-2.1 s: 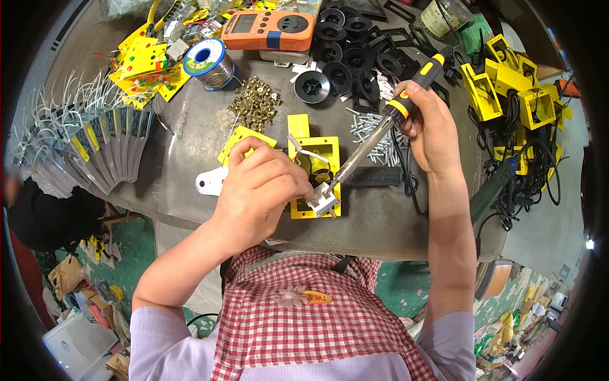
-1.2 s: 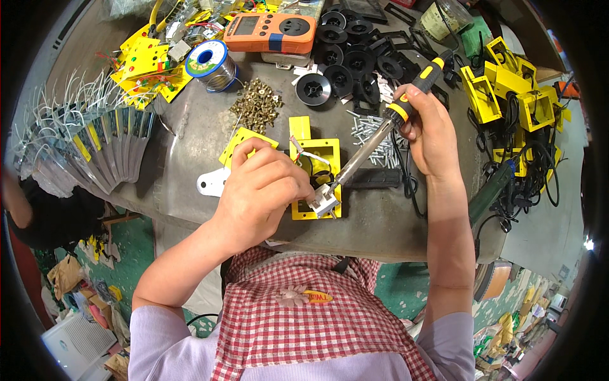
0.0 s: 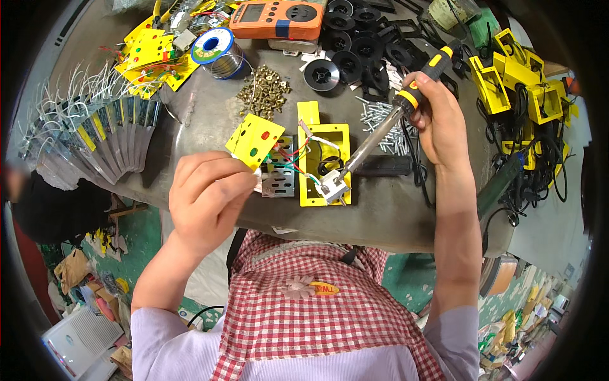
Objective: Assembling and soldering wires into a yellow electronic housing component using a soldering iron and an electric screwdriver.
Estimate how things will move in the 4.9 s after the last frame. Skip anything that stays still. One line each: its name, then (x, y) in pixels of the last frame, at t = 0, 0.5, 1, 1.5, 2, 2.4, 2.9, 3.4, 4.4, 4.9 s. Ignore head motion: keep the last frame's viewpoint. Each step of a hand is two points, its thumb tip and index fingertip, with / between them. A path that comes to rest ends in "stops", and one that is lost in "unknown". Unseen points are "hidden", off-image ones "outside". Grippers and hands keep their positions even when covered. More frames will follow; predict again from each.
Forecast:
yellow and black soldering iron: (401, 107) (406, 109) (407, 109) (410, 110) (409, 109) (412, 113) (413, 113) (412, 116) (413, 114) (467, 61)
left hand: (250, 187)/(254, 176) (297, 178)/(311, 165) (300, 175)/(318, 166) (301, 176)/(322, 166) (302, 186)/(315, 172) (285, 140)/(282, 123) (315, 154)/(322, 149) (317, 167)/(318, 165) (313, 167)/(323, 163) (315, 173)/(323, 170)
right hand: (421, 74)/(405, 83) (423, 76)/(406, 86) (423, 76)/(407, 88) (426, 76)/(412, 92) (423, 76)/(410, 91) (427, 83)/(415, 97) (425, 85)/(411, 99) (430, 85)/(413, 99) (432, 85)/(416, 97) (482, 60)/(466, 65)

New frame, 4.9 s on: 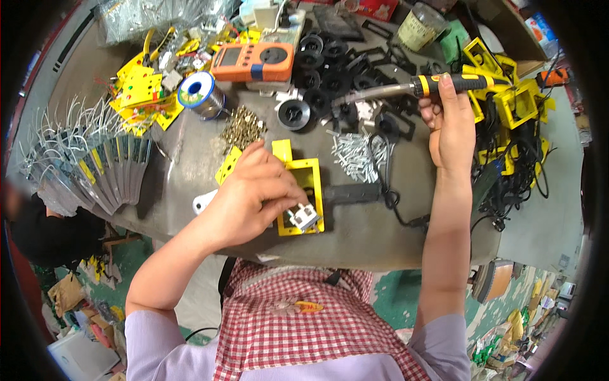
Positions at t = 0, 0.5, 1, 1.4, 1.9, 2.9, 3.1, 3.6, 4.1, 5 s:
yellow and black soldering iron: (419, 87) (382, 10) (375, 23) stops
left hand: (290, 204)/(296, 201) (293, 209)/(301, 205) (290, 207)/(300, 203) (293, 209)/(301, 207) (289, 208)/(299, 206) (289, 206)/(297, 205) (288, 207)/(296, 205) (287, 208)/(296, 204) (292, 200)/(293, 189) (280, 201)/(292, 194)
right hand: (441, 79)/(427, 86) (375, 13)/(384, 10) (361, 129)/(359, 116) (342, 223)/(338, 203) (313, 237)/(321, 211) unknown

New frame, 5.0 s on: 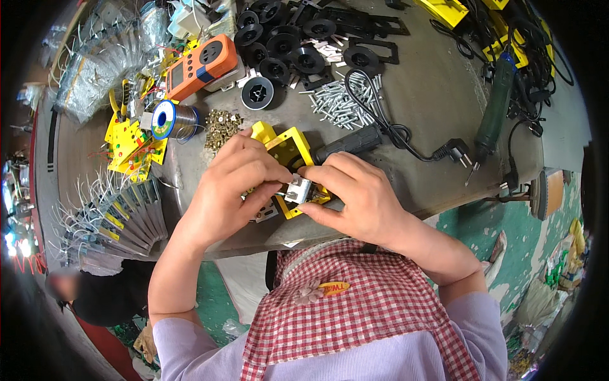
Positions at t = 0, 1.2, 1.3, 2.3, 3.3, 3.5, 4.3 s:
white thermostat switch: (300, 190) (296, 189) (296, 189) (305, 185) (278, 188) (274, 184) (261, 185)
left hand: (276, 186)/(282, 175) (282, 183)/(288, 174) (283, 183)/(289, 175) (278, 200)/(268, 188) (251, 200)/(249, 194) (251, 191)/(243, 185) (235, 198)/(239, 190)
right hand: (308, 208)/(309, 176) (305, 208)/(310, 176) (305, 208)/(309, 176) (313, 203)/(314, 169) (291, 209)/(292, 180) (286, 206)/(293, 180) (272, 208)/(279, 184)

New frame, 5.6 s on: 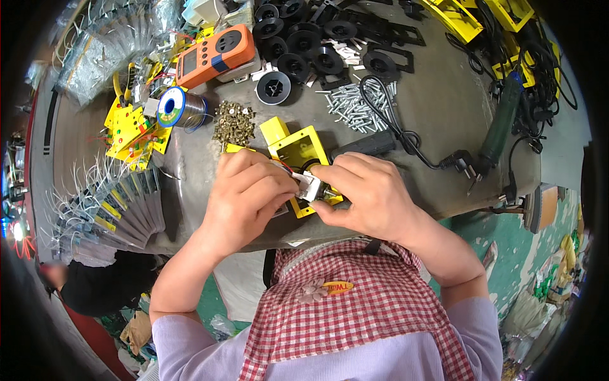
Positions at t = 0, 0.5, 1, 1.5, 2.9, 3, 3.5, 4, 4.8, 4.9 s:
white thermostat switch: (309, 187) (309, 187) (307, 187) (309, 188) (304, 186) (299, 188) (295, 166) (300, 162) (289, 182) hidden
yellow cover plate with red and green lights: (238, 150) (238, 150) (238, 150) (238, 150) (236, 160) (235, 152) (222, 200) (298, 240) (256, 251) (240, 217)
left hand: (283, 195)/(289, 189) (280, 200)/(289, 190) (289, 203)/(296, 196) (287, 207)/(299, 198) (210, 173)/(211, 162) (213, 163)/(215, 156) (202, 185)/(218, 169) (318, 238)/(310, 224) (269, 248)/(262, 231) (251, 211)/(248, 196)
right hand: (320, 204)/(324, 177) (317, 205)/(317, 171) (316, 209)/(316, 171) (319, 209)/(314, 172) (319, 202)/(311, 166) (315, 203)/(304, 168) (311, 186)/(302, 149) (306, 170)/(309, 148) (312, 195)/(280, 149) (309, 204)/(278, 138)

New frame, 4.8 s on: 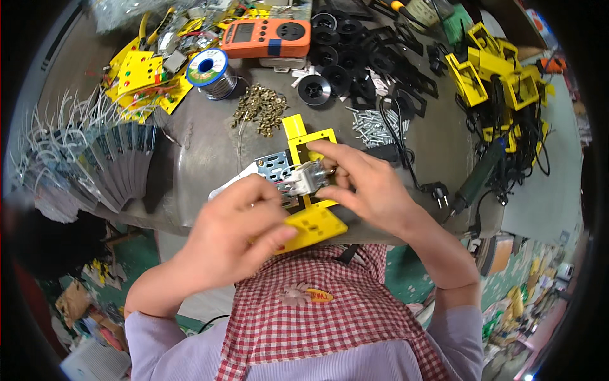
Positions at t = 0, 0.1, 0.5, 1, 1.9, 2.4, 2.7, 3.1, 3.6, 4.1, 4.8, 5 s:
white thermostat switch: (310, 177) hidden hidden hidden (292, 209) (286, 216) (290, 217) (293, 219) (324, 230) (336, 230) stops
yellow cover plate with red and green lights: (309, 229) (294, 193) (296, 202) (303, 212) (278, 226) (271, 230) (277, 233) (289, 234) (314, 246) (327, 248) stops
dark green electric screwdriver: (480, 176) (480, 176) (480, 176) (480, 176) (480, 176) (480, 176) (480, 176) (481, 174) (508, 178) (389, 81) (373, 51) (367, 51)
yellow housing with black handle and metal plate: (315, 166) (315, 166) (315, 166) (315, 166) (308, 174) (305, 180) (308, 180) (312, 185) (332, 195) stops
left hand: (285, 235)/(283, 217) (280, 194)/(276, 179) (289, 194)/(287, 167) (293, 224)/(303, 188) (280, 216)/(295, 199) (273, 226)/(292, 211) (274, 223)/(295, 207) (278, 227)/(291, 211) (312, 240)/(321, 222) (328, 242)/(338, 221) stops
right hand: (325, 195)/(314, 145) (320, 203)/(314, 135) (325, 210)/(314, 139) (321, 210)/(322, 170) (310, 204)/(316, 204) (303, 215)/(310, 212) (307, 211)/(313, 208) (474, 171)/(494, 168) (522, 182)/(519, 152) (375, 63)/(394, 34) (345, 39)/(378, 7) (339, 39)/(372, 9)

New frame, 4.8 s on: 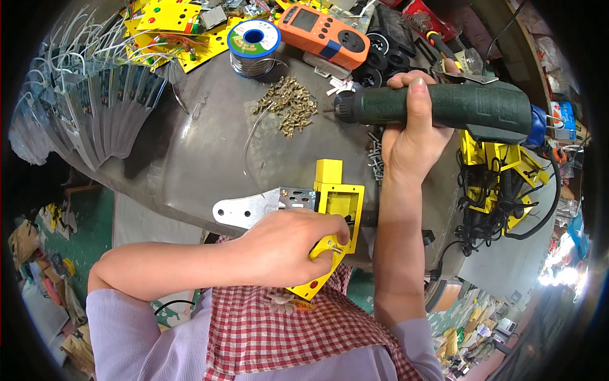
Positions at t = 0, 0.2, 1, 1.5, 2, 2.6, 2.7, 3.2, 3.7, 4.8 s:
dark green electric screwdriver: (438, 108) (431, 103) (476, 258) (455, 271) (455, 267) (457, 272) (458, 271) (460, 270) (465, 266) (428, 126)
right hand: (414, 81)/(445, 62) (407, 77)/(439, 61) (499, 312)/(542, 220) (472, 319)/(518, 218) (470, 313)/(514, 207) (458, 320)/(512, 218) (461, 315)/(512, 214) (458, 312)/(508, 202) (459, 312)/(508, 197) (420, 110)/(437, 79)

